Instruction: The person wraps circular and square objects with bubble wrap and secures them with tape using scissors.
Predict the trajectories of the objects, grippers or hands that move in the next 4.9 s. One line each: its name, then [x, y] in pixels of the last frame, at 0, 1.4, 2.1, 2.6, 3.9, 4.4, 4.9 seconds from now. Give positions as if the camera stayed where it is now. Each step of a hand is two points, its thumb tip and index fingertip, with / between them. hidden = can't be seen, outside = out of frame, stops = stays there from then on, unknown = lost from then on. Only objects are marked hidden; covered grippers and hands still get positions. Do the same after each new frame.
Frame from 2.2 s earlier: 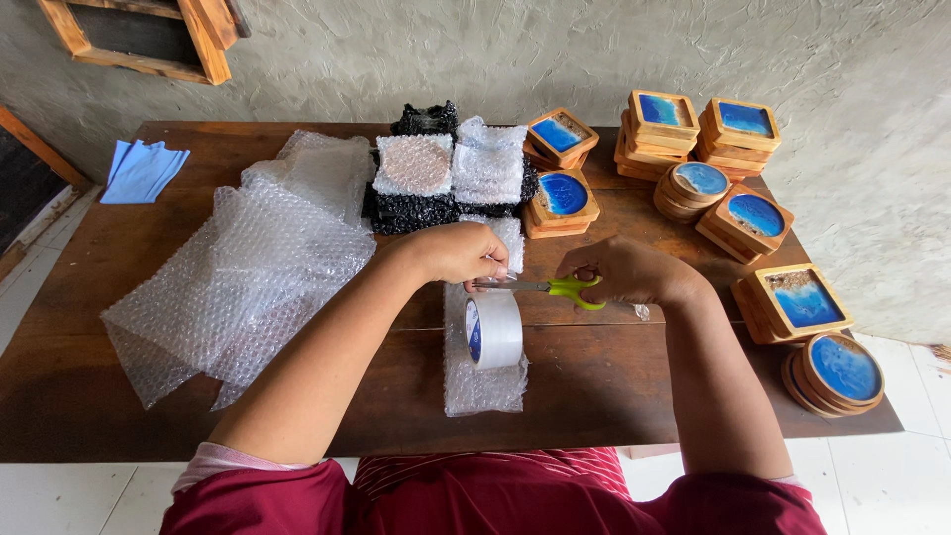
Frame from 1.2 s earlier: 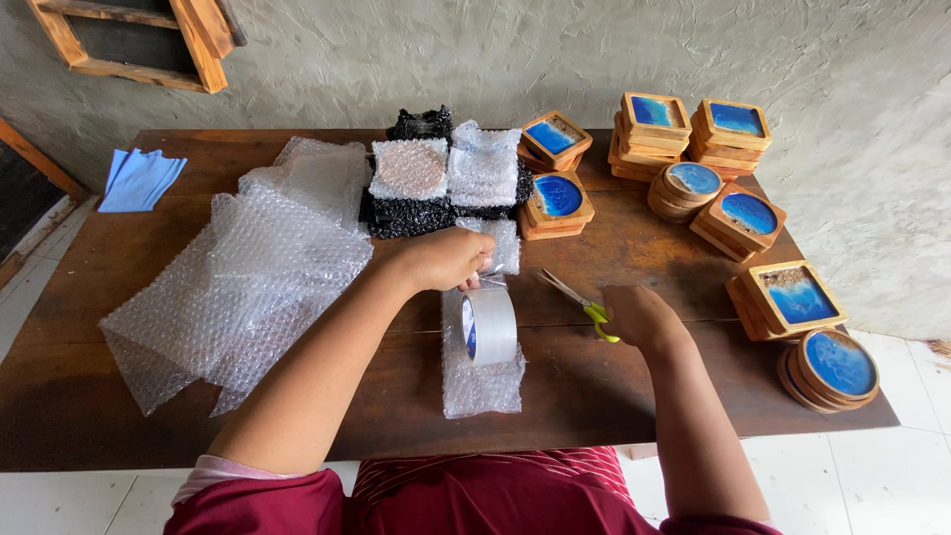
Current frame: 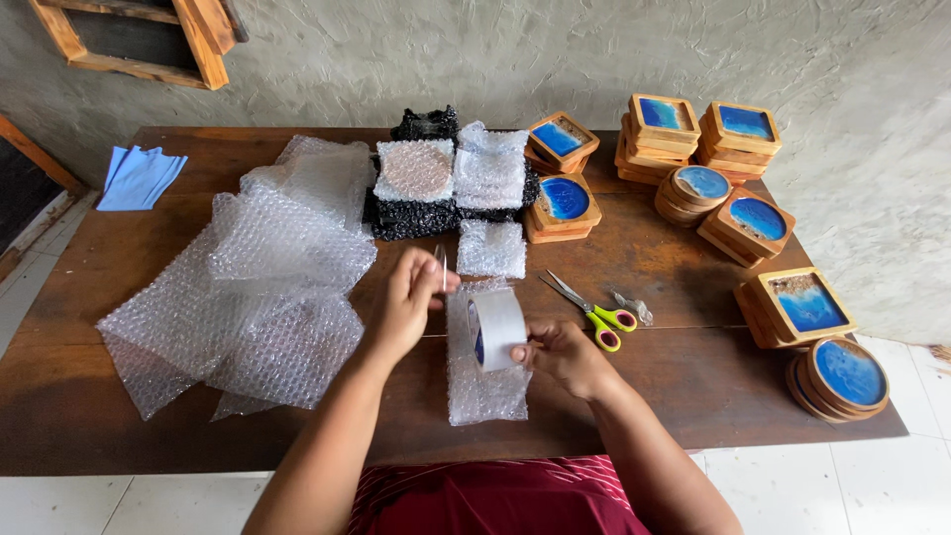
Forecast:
roll of clear tape: [496, 328] [574, 274] stops
small strip of clear tape: [443, 270] [469, 329] [485, 331] [492, 320] [500, 314] [530, 268] [494, 290]
left hand: [436, 265]/[442, 272] [458, 313]/[472, 330] [480, 334]/[477, 341] [485, 317]/[490, 347] [481, 322]/[491, 325] [517, 425]/[482, 334] [470, 380]/[465, 329]
right hand: [507, 354]/[509, 353] [576, 312]/[573, 293] [489, 332]/[489, 327] [501, 314]/[499, 315] [511, 320]/[512, 324] [532, 336]/[535, 282] [513, 364]/[508, 302]

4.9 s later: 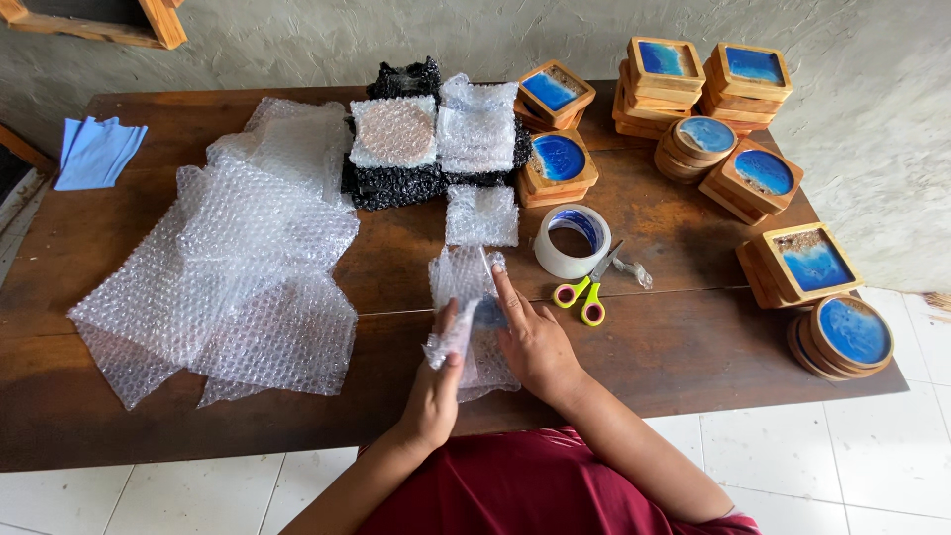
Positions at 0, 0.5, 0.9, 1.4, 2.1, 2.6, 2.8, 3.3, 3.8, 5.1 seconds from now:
bubble wrap sheet with round blue coaster: [474, 321] [475, 323] [478, 320] [461, 324] [448, 325] [440, 329] [444, 331] [452, 323] [463, 305] [461, 311]
small strip of clear tape: [484, 260] [490, 261] [530, 230] [503, 254] [427, 296] [454, 282] [468, 261] [472, 282] [481, 262] [472, 262]
left hand: [461, 358]/[454, 304] [461, 362]/[477, 323] [501, 376]/[510, 331] [448, 386]/[434, 356] [419, 372]/[435, 366] [422, 336]/[403, 314] [437, 325]/[411, 321] [423, 321]/[417, 323] [440, 302]/[433, 306] [436, 312]/[422, 277]
right hand: [507, 336]/[499, 273] [499, 329]/[499, 270] [516, 325]/[533, 248] [506, 311]/[516, 255] [421, 388]/[437, 295] [453, 357]/[456, 283] [479, 340]/[483, 269] [478, 355]/[476, 282] [493, 336]/[484, 262] [483, 323]/[471, 262]

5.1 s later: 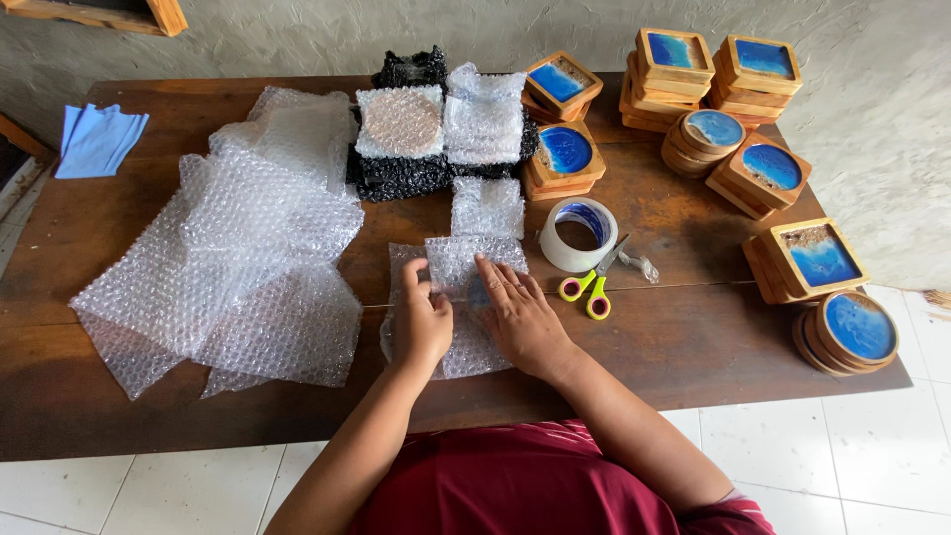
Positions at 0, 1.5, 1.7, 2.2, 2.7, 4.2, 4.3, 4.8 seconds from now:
bubble wrap sheet with round blue coaster: [467, 305] [471, 303] [475, 301] [482, 299] stops
small strip of clear tape: [478, 256] [490, 248] [500, 244] [514, 235] hidden hidden hidden hidden
left hand: [442, 305]/[428, 270] [460, 307]/[456, 316] [463, 300]/[467, 297] [481, 266]/[476, 278] [477, 266]/[471, 279] [486, 260]/[463, 250] [470, 263]/[454, 256] [470, 290]/[461, 263]
right hand: [490, 317]/[479, 255] [478, 327]/[491, 249] [479, 322]/[500, 242] [485, 323]/[515, 227] [485, 350]/[510, 270] [524, 311]/[518, 255] [521, 315]/[519, 255] [506, 320]/[513, 249]

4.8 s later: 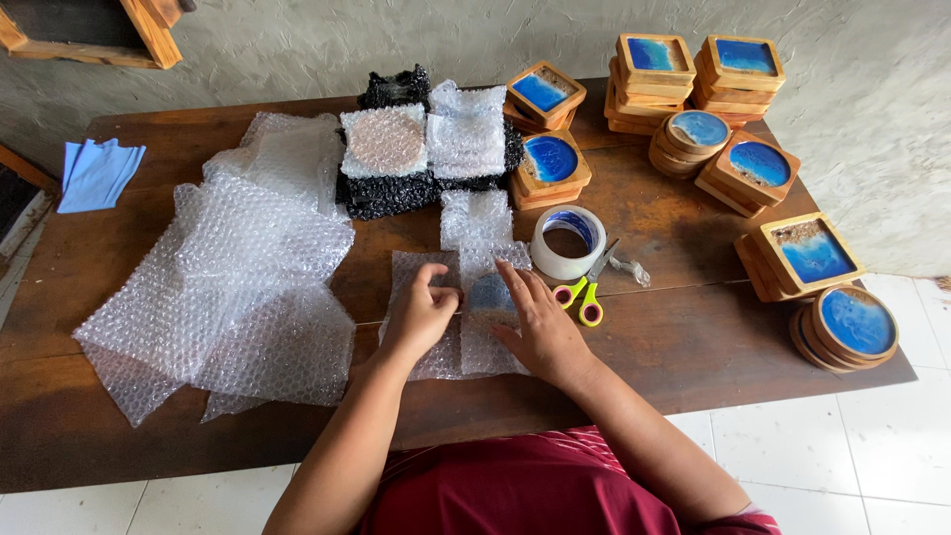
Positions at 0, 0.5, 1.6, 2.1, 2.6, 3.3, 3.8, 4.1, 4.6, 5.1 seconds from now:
bubble wrap sheet with round blue coaster: [475, 308] [458, 309] [492, 297] stops
small strip of clear tape: hidden hidden [524, 221] [515, 232] [517, 234] [529, 281] [527, 290] stops
left hand: [457, 302]/[449, 274] [409, 303]/[385, 299] [520, 303]/[514, 289] [511, 327]/[518, 320] [523, 342]/[512, 284] [527, 344]/[502, 274] [525, 345]/[509, 277] [527, 339]/[516, 285] stops
right hand: [495, 330]/[498, 258] [463, 327]/[443, 264] [534, 285]/[536, 229] [526, 288]/[525, 233] [535, 281]/[527, 233] [534, 280]/[527, 282] [538, 282]/[531, 290] [538, 287]/[530, 300] [530, 291]/[531, 290] [528, 290]/[524, 288]

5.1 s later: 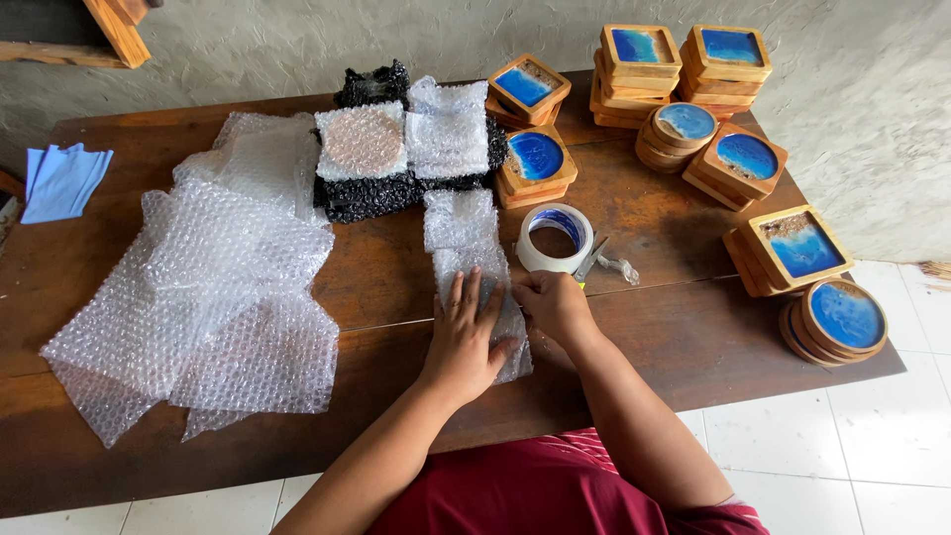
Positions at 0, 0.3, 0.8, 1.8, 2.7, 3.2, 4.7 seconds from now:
roll of clear tape: [556, 239] [556, 239] [556, 239] [556, 239] [556, 238] [548, 242] [535, 263]
bubble wrap sheet with round blue coaster: [483, 309] [487, 304] [495, 297] [477, 320] [483, 331] stops
left hand: [519, 339]/[502, 288] [524, 338]/[501, 272] [524, 338]/[509, 274] [504, 392]/[517, 358] [523, 307]/[518, 284] [517, 248]/[509, 243] [490, 238]/[487, 247]
right hand: [516, 293]/[513, 292] [521, 274]/[519, 280] [507, 283]/[508, 279] [491, 314]/[511, 280] [543, 274]/[546, 253] [544, 268]/[544, 256] [570, 255]/[550, 255]

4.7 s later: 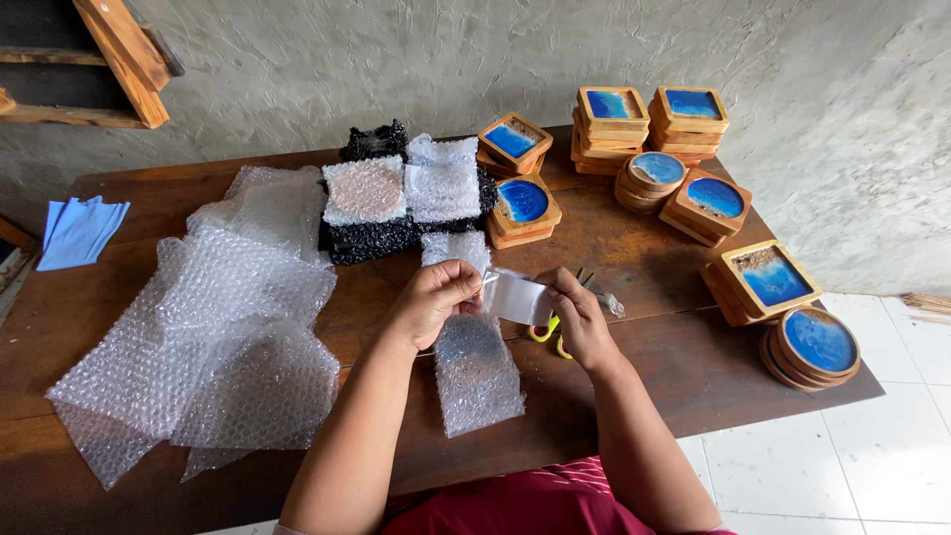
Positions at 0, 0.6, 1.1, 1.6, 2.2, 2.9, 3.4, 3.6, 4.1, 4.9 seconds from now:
yellow-green handled scissors: [557, 321] [557, 321] [559, 332] [560, 336] [589, 335] [504, 389] [508, 383] [502, 377] [483, 362] [481, 351]
roll of clear tape: [522, 300] [527, 288] [525, 285] [525, 286] [520, 281] [524, 286] [524, 279] [525, 280] [532, 308] [532, 292]
right hand: [553, 291]/[535, 292] [568, 322]/[572, 324] [545, 339]/[574, 334] [563, 348]/[579, 332] [594, 363]/[608, 344] [519, 403]/[518, 402] [520, 399]/[502, 389] [512, 381]/[508, 387] [500, 368]/[495, 375] [497, 359]/[495, 366]

